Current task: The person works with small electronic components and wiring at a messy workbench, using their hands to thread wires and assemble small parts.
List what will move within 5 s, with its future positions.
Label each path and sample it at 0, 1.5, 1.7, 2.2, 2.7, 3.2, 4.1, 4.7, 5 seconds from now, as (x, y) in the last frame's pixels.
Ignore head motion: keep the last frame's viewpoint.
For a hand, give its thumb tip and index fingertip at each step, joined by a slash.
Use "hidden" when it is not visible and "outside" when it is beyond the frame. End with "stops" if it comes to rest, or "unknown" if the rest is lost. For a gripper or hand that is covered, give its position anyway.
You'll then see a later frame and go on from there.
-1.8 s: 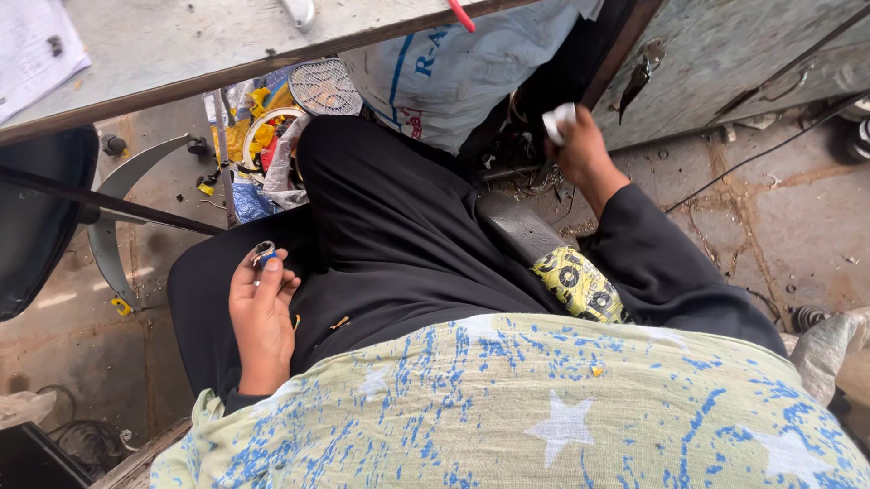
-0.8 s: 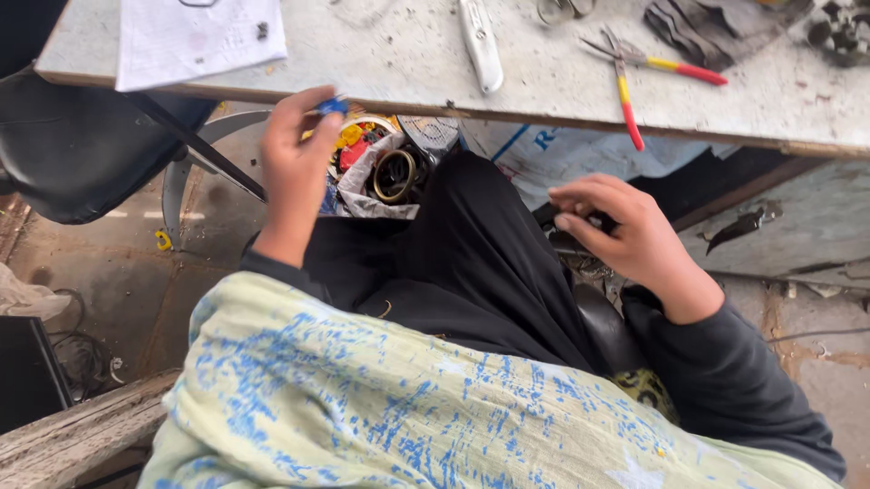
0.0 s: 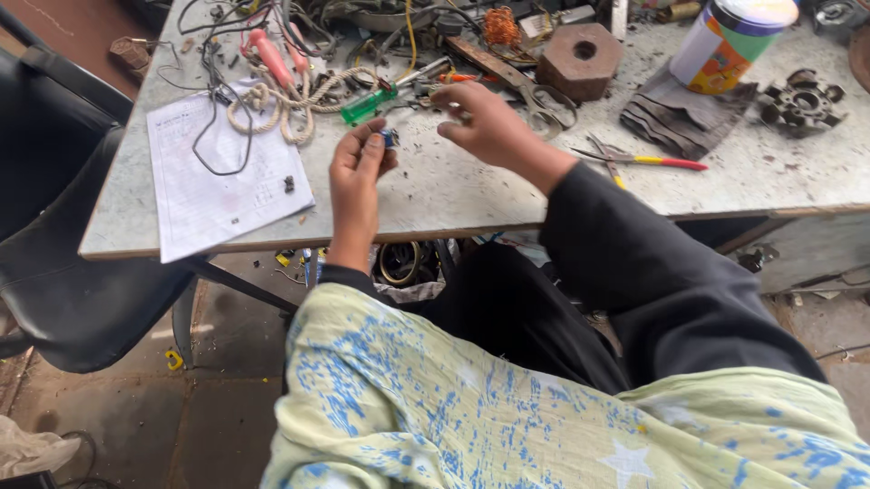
small blue electronic component: (387, 139) (415, 156) (415, 163) (408, 156) (399, 159) (406, 163) (411, 160) (429, 161) (438, 172)
large rusty hex nut: (580, 60) (580, 60) (580, 60) (580, 60) (582, 75) (583, 77) (596, 79) (600, 88) (594, 84)
red and yellow handled pliers: (614, 160) (614, 160) (637, 194) (687, 178) (742, 160) stops
folded dark gray cloth: (680, 115) (680, 115) (680, 115) (694, 89) (709, 121) stops
left hand: (376, 138)/(381, 123) (411, 160)/(414, 144) (412, 162)/(415, 148) (409, 165)/(406, 146) (401, 168)/(395, 147) (411, 171)/(404, 152) (415, 163)/(407, 150) (433, 168)/(424, 161) (443, 183)/(432, 164)
right hand: (437, 134)/(432, 104) (581, 86)/(602, 33) (605, 178)/(619, 127) (689, 119)/(690, 109) (592, 49)/(597, 18) (589, 66)/(590, 34) (607, 79)/(613, 35) (587, 117)/(613, 46) (575, 109)/(610, 56)

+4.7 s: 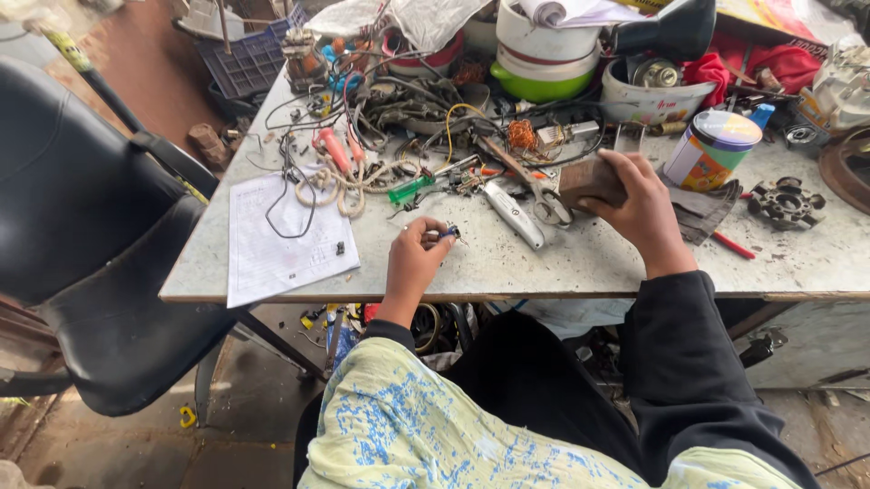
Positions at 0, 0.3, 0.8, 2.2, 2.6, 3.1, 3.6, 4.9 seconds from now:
small blue electronic component: (449, 232) (455, 242) (451, 246) (451, 239) (441, 226) (430, 219) (456, 241) (464, 236)
large rusty hex nut: (591, 182) (587, 178) (600, 185) (556, 160) (581, 166) (581, 170) (578, 171) (561, 176)
left hand: (452, 238)/(444, 232) (459, 251)/(451, 235) (479, 273)/(435, 199) (460, 250)/(444, 234) (446, 238)/(437, 222) (434, 231)/(426, 211) (463, 246)/(456, 234) (460, 248)/(465, 226)
right hand: (583, 203)/(601, 151) (573, 196)/(600, 158) (588, 191)/(636, 167) (546, 165)/(553, 128) (571, 172)/(572, 144) (515, 196)/(524, 166) (587, 164)/(613, 167) (553, 161)/(579, 142)

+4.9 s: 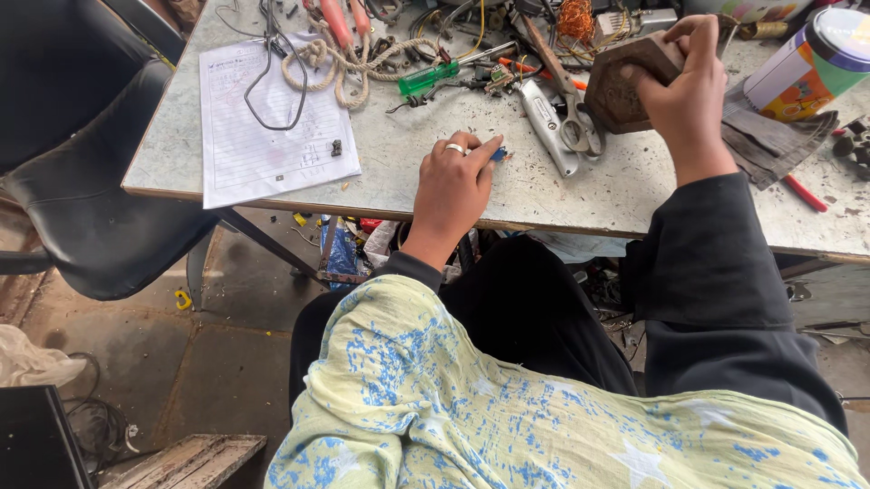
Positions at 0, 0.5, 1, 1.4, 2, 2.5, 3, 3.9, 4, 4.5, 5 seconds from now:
small blue electronic component: (499, 153) (503, 151) (501, 147) (501, 147) (479, 153) (470, 147) (496, 258) (603, 396) (616, 404) (605, 404) (577, 381)
large rusty hex nut: (633, 86) (652, 88) (514, 95) (557, 104) (662, 36) (649, 79) (644, 119) stops
left hand: (489, 166)/(499, 140) (501, 170)/(485, 117) (491, 166)/(452, 94) (521, 170)/(496, 100) (481, 165)/(472, 135) (474, 159)/(463, 133) (495, 264)/(494, 237) (559, 358)/(585, 338) (575, 369)/(597, 352) (568, 356)/(588, 349) (547, 347)/(560, 330)
right hand: (626, 63)/(671, 39) (650, 71)/(688, 23) (518, 90)/(507, 41) (559, 89)/(578, 44) (649, 51)/(635, 11) (585, 99)/(599, 66) (502, 286)/(513, 231) (602, 389)/(628, 348) (612, 388)/(626, 357) (609, 390)/(608, 375) (582, 360)/(582, 349)

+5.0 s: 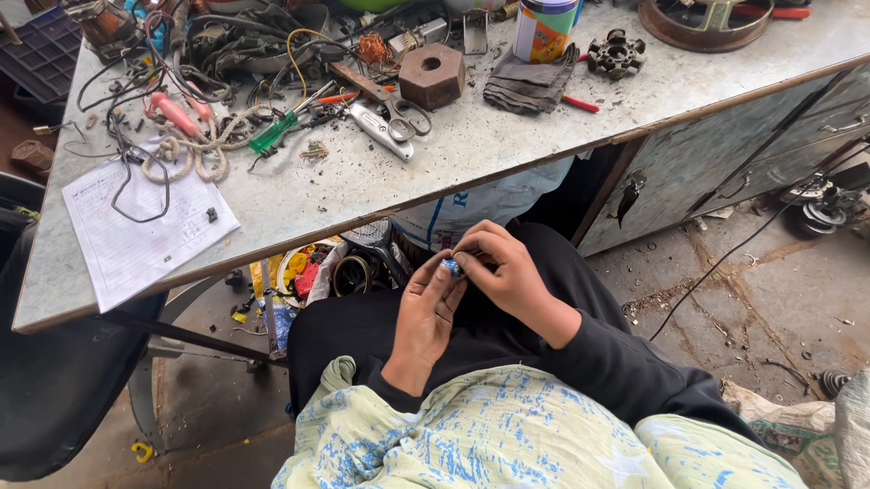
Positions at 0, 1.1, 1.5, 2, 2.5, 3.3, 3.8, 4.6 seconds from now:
small blue electronic component: (451, 265) (428, 263) (428, 262) (426, 256) (395, 266) (336, 307) (339, 309) (420, 287)
left hand: (442, 269)/(449, 253) (437, 275)/(429, 254) (434, 273)/(428, 254) (433, 268)/(427, 244) (401, 271)/(398, 254) (371, 311)/(348, 290) (369, 316)/(352, 290) (429, 297)/(413, 267)
right hand: (460, 257)/(457, 250) (439, 279)/(429, 249) (436, 280)/(429, 250) (436, 278)/(430, 245) (416, 274)/(408, 229) (373, 321)/(341, 282) (370, 316)/(357, 292) (434, 290)/(420, 269)

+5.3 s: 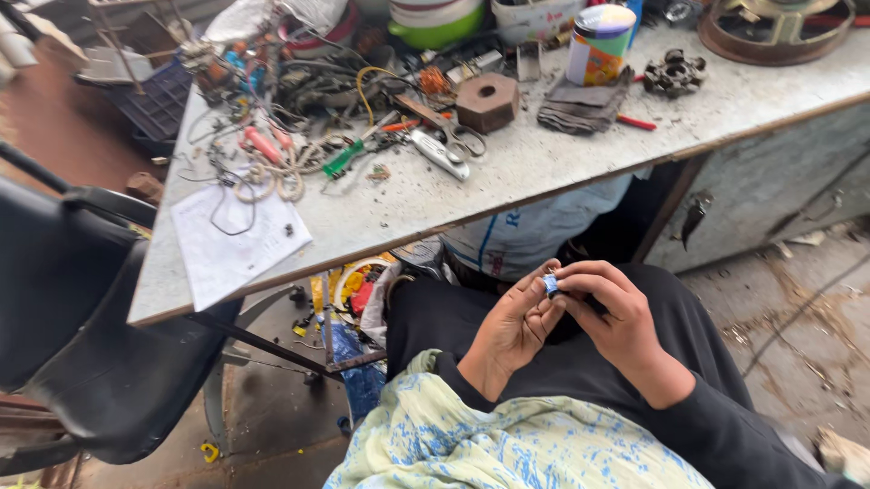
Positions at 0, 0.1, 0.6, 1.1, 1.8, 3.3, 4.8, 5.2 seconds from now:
small blue electronic component: (551, 284) (552, 284) (541, 279) (550, 286) (557, 296) (502, 281) (393, 337) (426, 327)
left hand: (536, 277)/(554, 264) (538, 279)/(554, 263) (522, 283)/(527, 262) (548, 301)/(545, 268) (564, 317)/(553, 267) (504, 294)/(496, 265) (402, 348)/(391, 329) (439, 337)/(422, 319)
right hand: (562, 298)/(563, 282) (564, 293)/(564, 282) (556, 295)/(563, 282) (551, 301)/(559, 272) (555, 314)/(554, 281) (510, 298)/(503, 271) (407, 335)/(407, 331) (439, 310)/(439, 310)

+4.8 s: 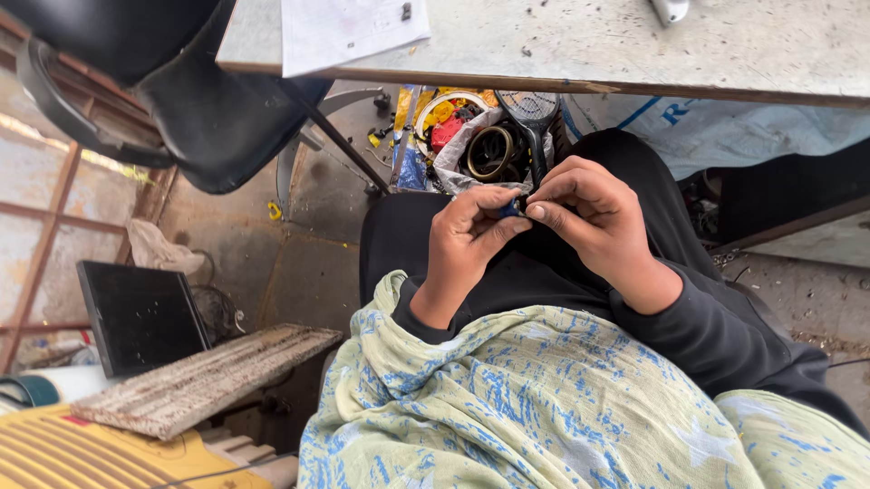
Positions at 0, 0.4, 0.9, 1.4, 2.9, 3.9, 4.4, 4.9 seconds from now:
small blue electronic component: (515, 206) (564, 212) (640, 213) (707, 229) (690, 223) (622, 138) (692, 134) (654, 225)
left hand: (520, 222)/(515, 196) (573, 230)/(563, 201) (640, 232)/(646, 202) (697, 243)/(713, 213) (683, 243)/(693, 205) (624, 159)/(618, 118) (691, 169)/(686, 108) (663, 253)/(666, 210)
right hand: (535, 211)/(537, 206) (592, 199)/(591, 199) (676, 216)/(667, 203) (732, 252)/(744, 239) (703, 246)/(727, 233) (852, 471)/(811, 437) outside (814, 338)/(845, 299)

